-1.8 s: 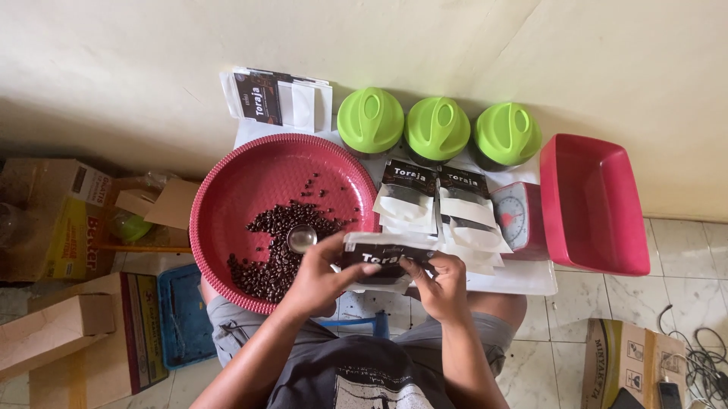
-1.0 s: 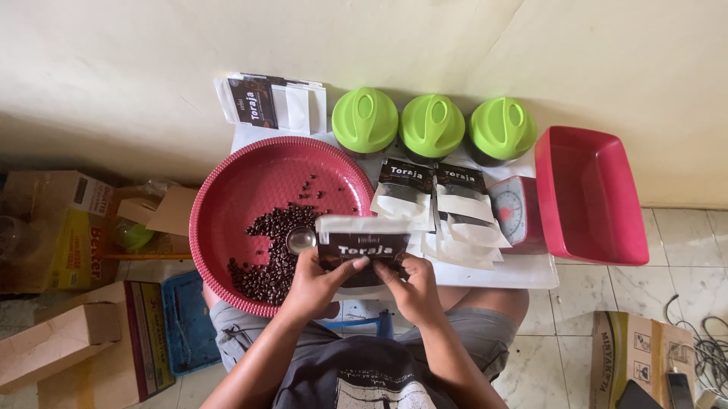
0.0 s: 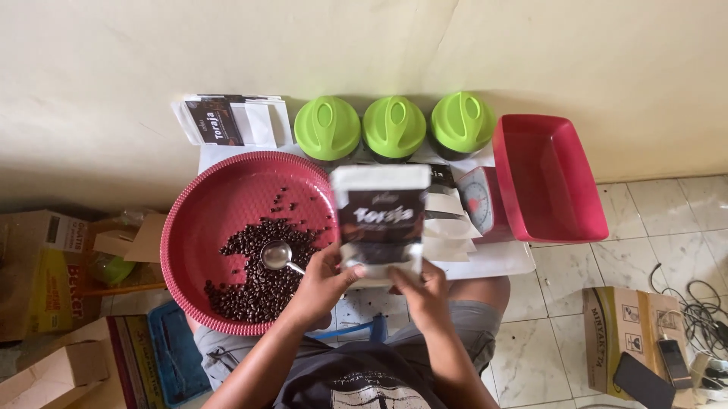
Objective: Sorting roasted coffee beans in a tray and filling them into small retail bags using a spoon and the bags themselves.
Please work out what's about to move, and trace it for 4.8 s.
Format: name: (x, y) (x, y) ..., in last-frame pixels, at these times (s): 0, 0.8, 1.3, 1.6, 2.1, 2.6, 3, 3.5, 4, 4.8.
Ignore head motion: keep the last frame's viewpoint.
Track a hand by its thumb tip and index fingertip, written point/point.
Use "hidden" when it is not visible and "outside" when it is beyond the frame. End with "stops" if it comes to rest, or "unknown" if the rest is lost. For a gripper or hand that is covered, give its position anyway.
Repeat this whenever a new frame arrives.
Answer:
black and white Toraja coffee pouch: (381, 224) (371, 195) stops
metal spoon: (289, 264) (289, 264) (262, 267) (263, 266) (262, 249) (270, 196) (219, 269) (260, 206) (229, 269) (250, 263)
left hand: (363, 268)/(360, 250) (227, 250)/(223, 241) (226, 268)/(210, 253) (251, 242)/(234, 226) (239, 261)/(244, 249) (206, 261)/(194, 251) (204, 260)/(194, 249) (201, 260)/(197, 249) (200, 260)/(202, 254) (197, 261)/(198, 255)
right hand: (385, 267)/(388, 268) (450, 253)/(456, 243) (321, 296)/(334, 272) (324, 283)/(332, 274) (328, 249)/(322, 241) (302, 201)/(298, 197) (285, 272)/(271, 275) (309, 220)/(296, 218) (302, 269)/(285, 272) (324, 273)/(306, 272)

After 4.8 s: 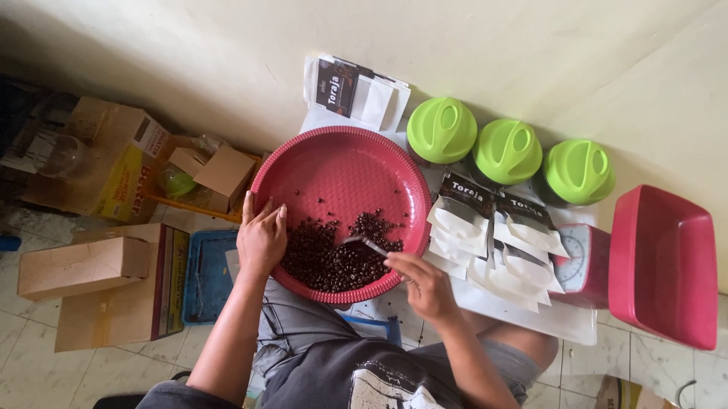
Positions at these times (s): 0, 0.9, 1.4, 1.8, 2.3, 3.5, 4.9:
metal spoon: (366, 241) (382, 244) (345, 244) (339, 262) (342, 225) (385, 263) (415, 218)
left hand: (285, 211)/(284, 206) (289, 215)/(284, 206) (280, 211)/(284, 205) (264, 214)/(283, 202) (269, 212)/(287, 204) (273, 210)/(289, 209) (296, 215)/(294, 209)
right hand: (399, 269)/(384, 262) (415, 277)/(401, 266) (374, 263)/(365, 259) (369, 277)/(362, 275) (364, 243)/(356, 240) (420, 274)/(411, 275) (425, 238)/(420, 235)

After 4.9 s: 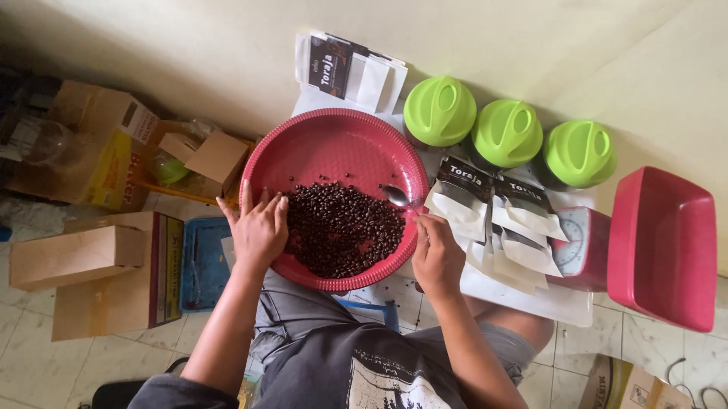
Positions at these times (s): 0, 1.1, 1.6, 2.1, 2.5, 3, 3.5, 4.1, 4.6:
metal spoon: (408, 204) (374, 220) (372, 228) (378, 225) (375, 224) (378, 218) (382, 215) stops
right hand: (420, 224)/(414, 222) (411, 225)/(399, 232) (417, 232)/(404, 238) (422, 230)/(410, 236) (420, 228)/(407, 235) (419, 225)/(406, 233) (424, 223)/(410, 229) stops

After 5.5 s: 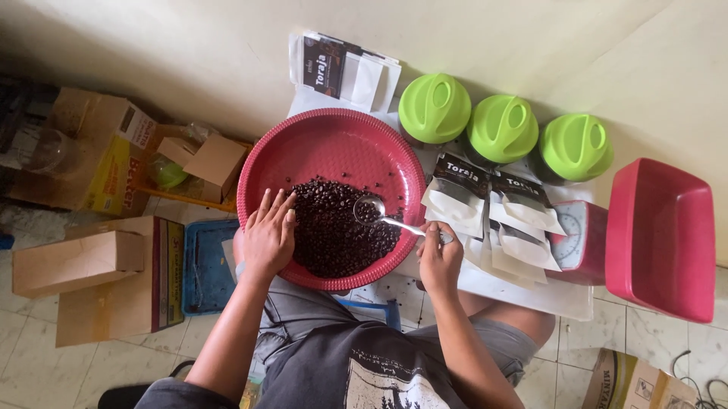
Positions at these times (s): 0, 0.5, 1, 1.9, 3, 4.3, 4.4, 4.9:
metal spoon: (386, 219) (458, 222) (672, 275) (542, 288) (325, 240) (376, 228) stops
left hand: (295, 213)/(296, 195) (354, 226)/(352, 207) (390, 239)/(396, 220) (303, 218)/(312, 203) (281, 223)/(288, 204) (302, 228)/(304, 213) stops
right hand: (433, 227)/(419, 233) (518, 244)/(501, 245) outside/(716, 336) (548, 278)/(523, 278) (360, 235)/(350, 242) (421, 230)/(407, 238) stops

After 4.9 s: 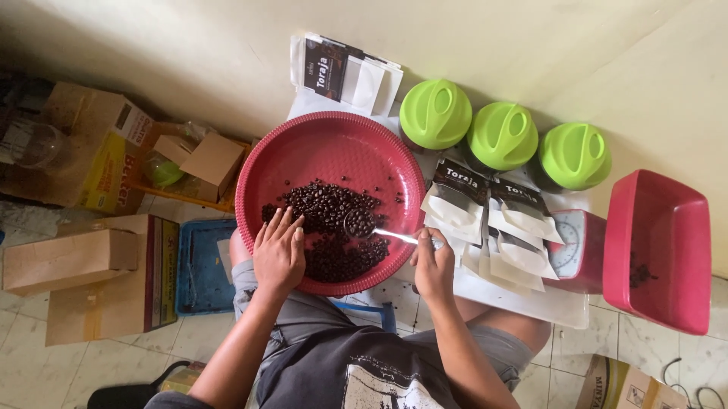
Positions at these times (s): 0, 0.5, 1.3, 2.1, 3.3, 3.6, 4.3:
metal spoon: (378, 232) (381, 227) (386, 225) (389, 228) (388, 226) (392, 223) (394, 229)
right hand: (426, 234)/(411, 242) (426, 232)/(412, 240) (430, 230)/(417, 237) (437, 231)/(424, 238) (440, 231)/(426, 238) (439, 232)/(425, 238) (443, 236)/(430, 242)

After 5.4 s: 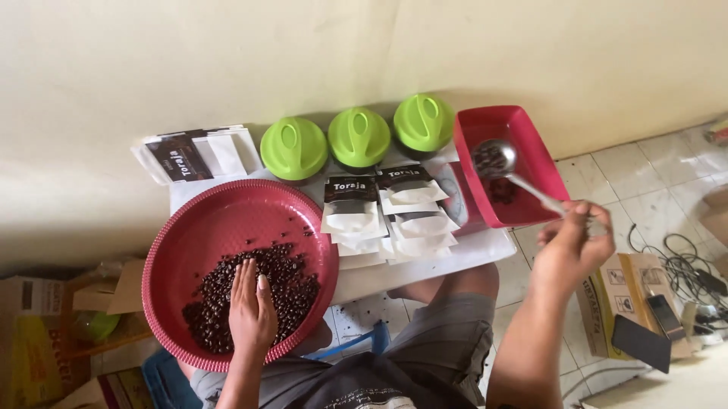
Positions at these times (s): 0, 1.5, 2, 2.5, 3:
metal spoon: (515, 178) (253, 267) (265, 303) (287, 271) (286, 274)
left hand: (262, 282)/(253, 260) (210, 308)/(208, 297) (191, 324)/(209, 298) (208, 313)/(214, 295) (209, 311)/(213, 294)
right hand: (576, 207)/(568, 209) (278, 282)/(276, 282) (296, 281)/(291, 292) (326, 253)/(320, 265) (327, 253)/(321, 265)

